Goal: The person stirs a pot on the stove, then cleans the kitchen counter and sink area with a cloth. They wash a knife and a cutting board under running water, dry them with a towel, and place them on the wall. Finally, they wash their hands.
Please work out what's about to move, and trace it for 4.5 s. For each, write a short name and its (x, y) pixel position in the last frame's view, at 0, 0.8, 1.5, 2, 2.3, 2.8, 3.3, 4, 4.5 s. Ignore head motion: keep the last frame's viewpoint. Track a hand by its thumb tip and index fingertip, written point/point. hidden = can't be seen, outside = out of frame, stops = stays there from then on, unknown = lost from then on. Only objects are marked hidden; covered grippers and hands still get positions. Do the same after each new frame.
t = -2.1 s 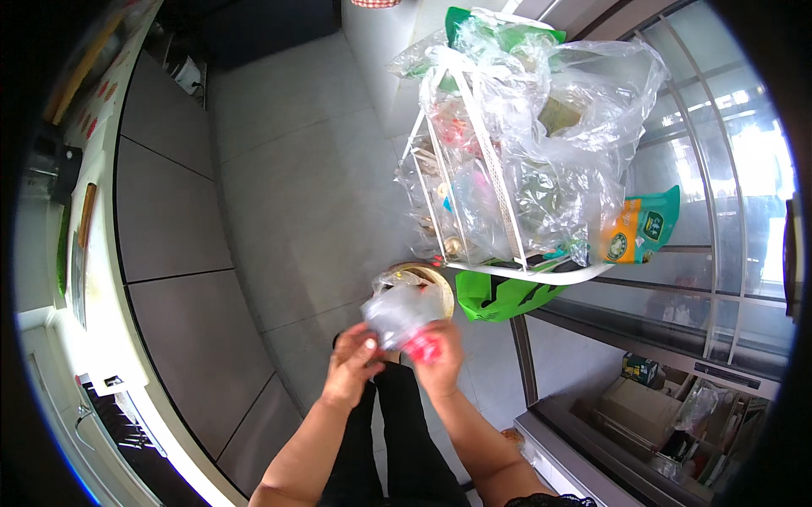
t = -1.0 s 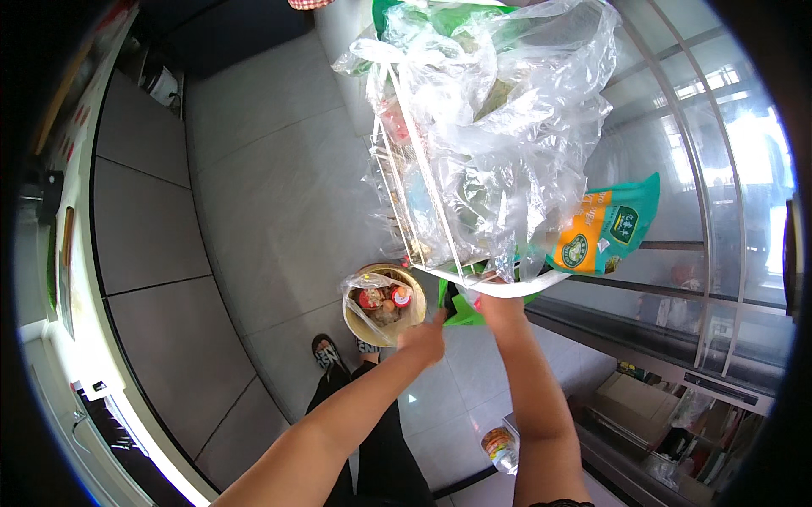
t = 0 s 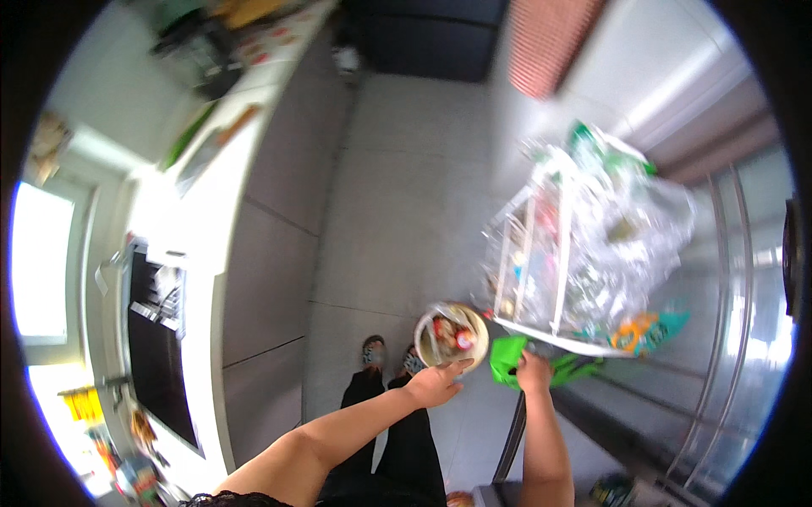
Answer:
brown cloth: hidden (129, 442) (139, 431) (145, 451) (190, 480) (186, 480) (187, 474) (134, 438) (139, 436)
pink and grey cloth: hidden (139, 437) (139, 437) (139, 437) (143, 425) (127, 417) (166, 424) (153, 431) (176, 434)
left hand: (458, 386)/(469, 359) (198, 474)/(198, 468) (197, 485)/(198, 481) (165, 470)/(163, 468) (148, 435)/(142, 435) (133, 427)/(127, 428) (202, 477)/(187, 466) (138, 441)/(127, 436) (172, 457)/(160, 450)
right hand: (520, 362)/(522, 352) (191, 444)/(184, 430) (155, 426)/(143, 422) (158, 444)/(148, 450) (203, 485)/(196, 489) (143, 428)/(124, 417) (179, 435)/(164, 428) (160, 435)/(148, 429) (189, 444)/(175, 440)

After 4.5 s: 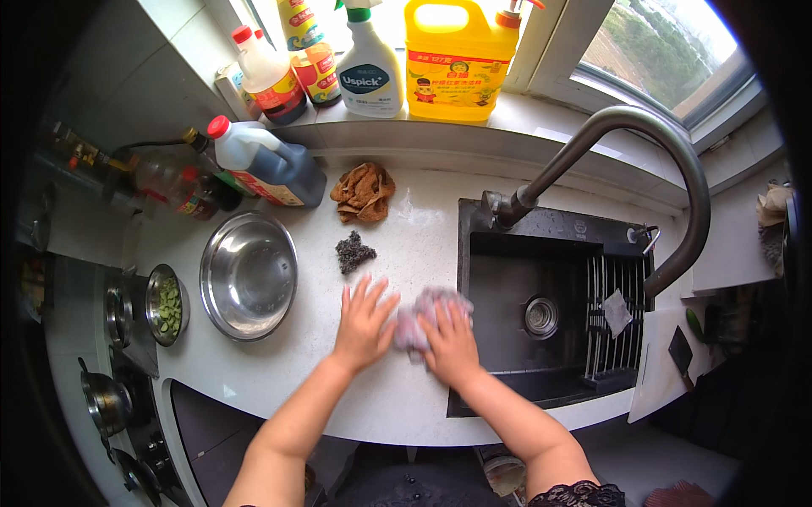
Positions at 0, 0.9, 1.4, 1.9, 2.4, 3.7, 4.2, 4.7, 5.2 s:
pink and grey cloth: (430, 318) (468, 393) (574, 394) (582, 199) (535, 214) (433, 382) (443, 219) stops
metal faucet handle: (492, 207) (492, 207) (492, 207) (492, 207) (492, 207) (492, 207) (492, 207) (479, 201) (464, 201)
left hand: (392, 322)/(396, 297) (354, 402)/(357, 390) (404, 400)/(412, 386) (494, 308)/(492, 277) (488, 297)/(480, 269) (400, 392)/(403, 382) (396, 391)/(398, 381) (473, 243)/(474, 211) (538, 285)/(538, 283)
right hand: (426, 349)/(420, 319) (465, 411)/(466, 394) (556, 403)/(572, 394) (573, 212)/(584, 199) (539, 232)/(532, 212) (447, 402)/(426, 391) (440, 265)/(448, 236) (559, 284)/(525, 288) (544, 286)/(534, 284)

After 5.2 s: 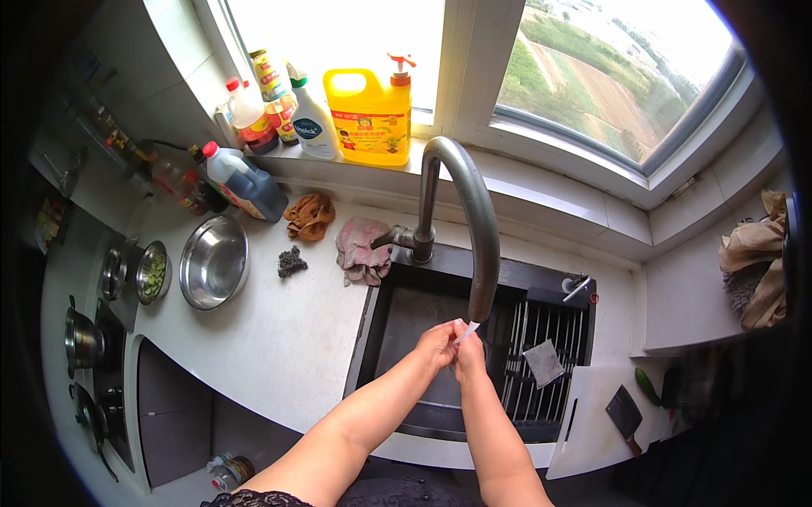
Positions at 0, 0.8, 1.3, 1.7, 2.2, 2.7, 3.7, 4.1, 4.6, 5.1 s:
left hand: (454, 321)/(457, 320) (399, 259)/(374, 240) (430, 368)/(426, 355) (419, 357)/(411, 349) (368, 332)/(352, 312) (343, 339)/(328, 322) outside outside outside (423, 395)/(435, 388)
right hand: (459, 323)/(452, 320) (449, 344)/(450, 345) (452, 355)/(456, 341) (437, 348)/(443, 342) (360, 261)/(366, 250) (369, 257)/(372, 259) outside outside outside (445, 421)/(456, 404)

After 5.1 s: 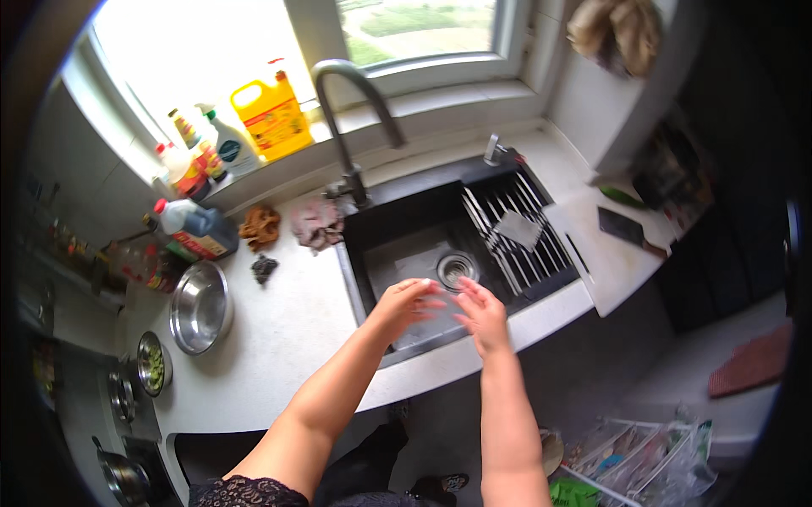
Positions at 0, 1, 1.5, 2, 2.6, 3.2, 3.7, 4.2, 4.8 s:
steel ladle with green handle: hidden hidden hidden hidden hidden hidden (31, 270) (29, 270) (39, 335)
left hand: (425, 285)/(434, 281) (320, 252)/(320, 236) (306, 240)/(296, 230) (200, 427)/(197, 409) outside (129, 504)/(128, 502) (39, 344)/(39, 334) unknown
right hand: (460, 298)/(461, 283) (340, 242)/(328, 230) (312, 248)/(306, 229) (217, 423)/(199, 387) (157, 466)/(161, 463) unknown

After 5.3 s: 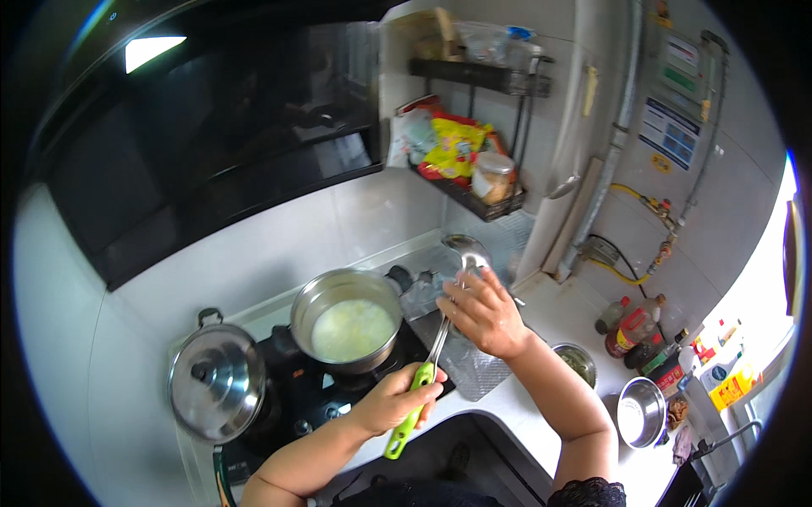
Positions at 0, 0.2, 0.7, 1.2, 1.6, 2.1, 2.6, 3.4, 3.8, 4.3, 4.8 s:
steel ladle with green handle: (439, 345) (377, 345) (377, 343) (362, 320) (384, 319) (358, 341) (364, 319) (362, 332) (374, 311) (362, 341) (368, 312)
left hand: (438, 389)/(444, 383) (403, 386)/(401, 376) (419, 376)/(397, 363) (284, 342)/(272, 337) (284, 341)/(273, 338) (285, 340)/(275, 337) (331, 397)/(323, 391) (292, 358)/(285, 347) stops
right hand: (460, 317)/(447, 300) (411, 372)/(425, 336) (402, 400)/(414, 356) (405, 336)/(390, 321) (425, 335)/(423, 324) (404, 344)/(399, 336) (401, 338)/(396, 322) (408, 343)/(397, 329) (406, 329)/(404, 315) (406, 338)/(403, 334) (403, 330)/(403, 317)

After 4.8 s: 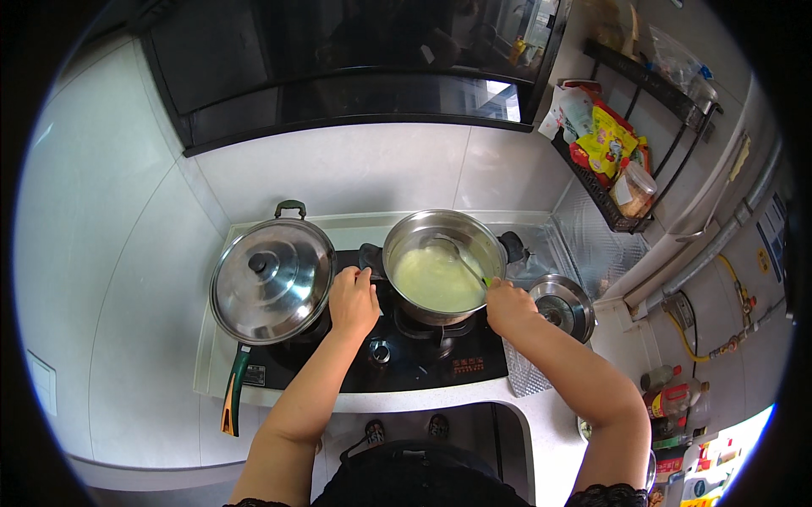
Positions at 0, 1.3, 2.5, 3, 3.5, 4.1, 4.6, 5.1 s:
steel ladle with green handle: (473, 270) (490, 271) (457, 298) (466, 272) (477, 303) (459, 277) (479, 300) (446, 282)
right hand: (497, 302)/(501, 289) (522, 300)/(514, 277) (493, 311)/(489, 305) (484, 308)/(485, 289) (515, 318)/(509, 313) (486, 308)/(482, 293) (513, 320)/(505, 316) (471, 313)/(471, 297)

